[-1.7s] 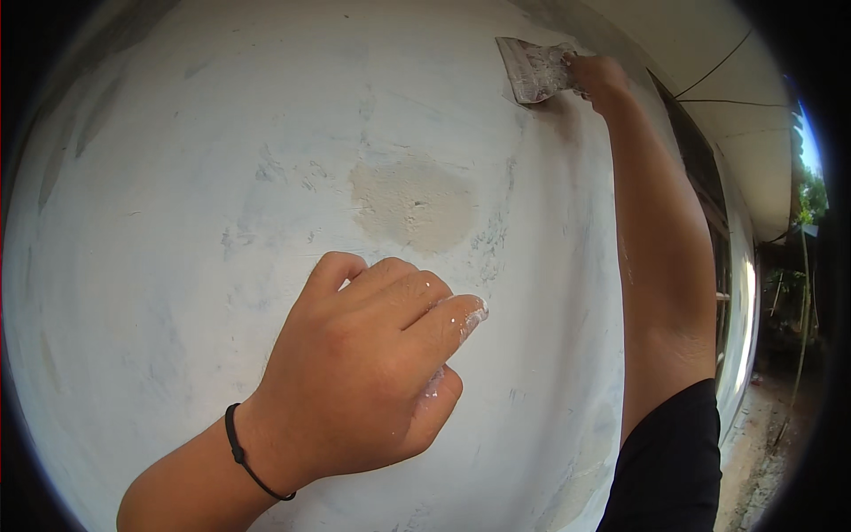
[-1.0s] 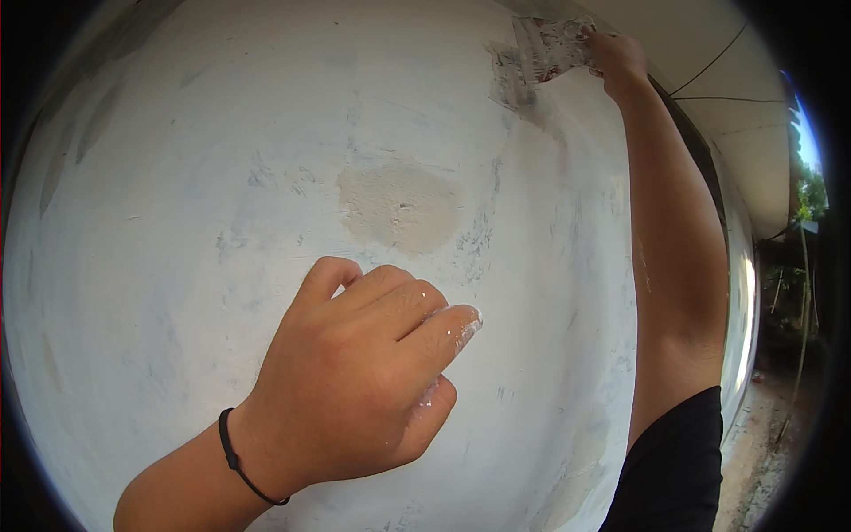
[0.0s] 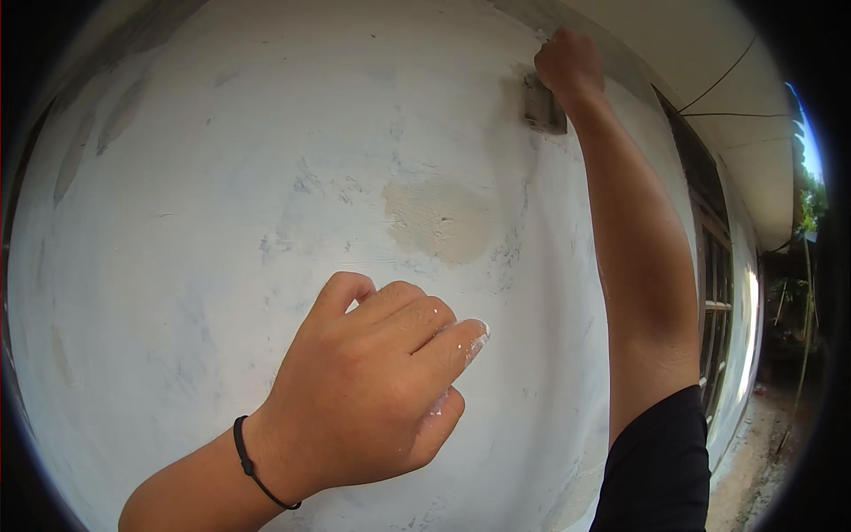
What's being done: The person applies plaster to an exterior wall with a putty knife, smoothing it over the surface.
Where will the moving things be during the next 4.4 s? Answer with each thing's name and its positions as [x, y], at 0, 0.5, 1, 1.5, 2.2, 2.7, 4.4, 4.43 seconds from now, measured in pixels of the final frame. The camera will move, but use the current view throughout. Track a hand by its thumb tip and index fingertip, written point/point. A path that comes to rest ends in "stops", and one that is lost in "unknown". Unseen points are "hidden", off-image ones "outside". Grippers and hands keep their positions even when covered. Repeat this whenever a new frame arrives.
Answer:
plaster-covered putty knife: [545, 98] [545, 66] [561, 98] [579, 82] [535, 71] [548, 100] stops
left hand: [408, 377]/[465, 342] [413, 374]/[469, 336] [485, 332]/[534, 298] [510, 201]/[537, 172] [454, 169]/[460, 124] [467, 164]/[445, 139] [462, 172]/[449, 144] [463, 172]/[449, 144]
right hand: [548, 48]/[552, 48] [564, 35]/[571, 44] [583, 94]/[597, 109] [598, 50]/[609, 60] [559, 32]/[557, 36] [572, 95]/[588, 110] stops

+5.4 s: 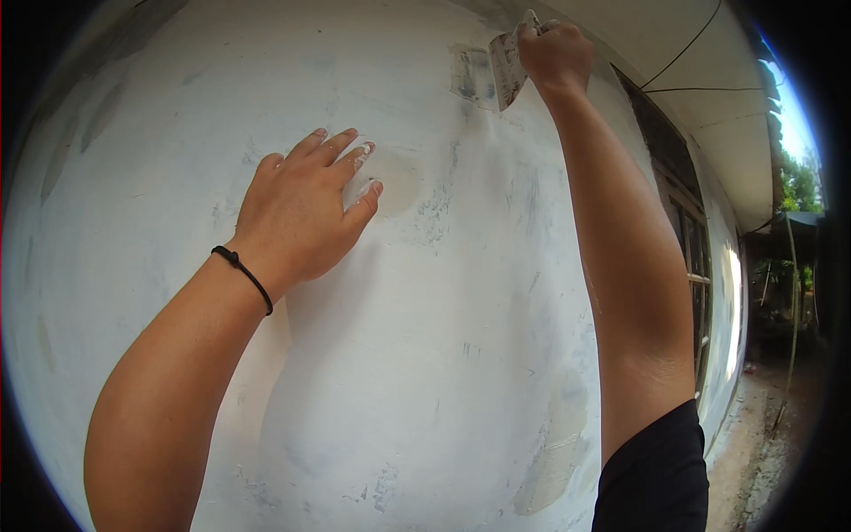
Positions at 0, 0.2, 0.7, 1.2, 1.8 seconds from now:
plaster-covered putty knife: [508, 65] [508, 62] [488, 44] [467, 28] [505, 78]
left hand: [367, 184]/[356, 147] [371, 181]/[367, 144] [377, 163]/[373, 138] [378, 160]/[368, 144] [388, 164]/[370, 150]
right hand: [529, 28]/[540, 37] [524, 29]/[533, 37] [437, 45]/[441, 47] outside/[507, 7] [535, 74]/[550, 86]

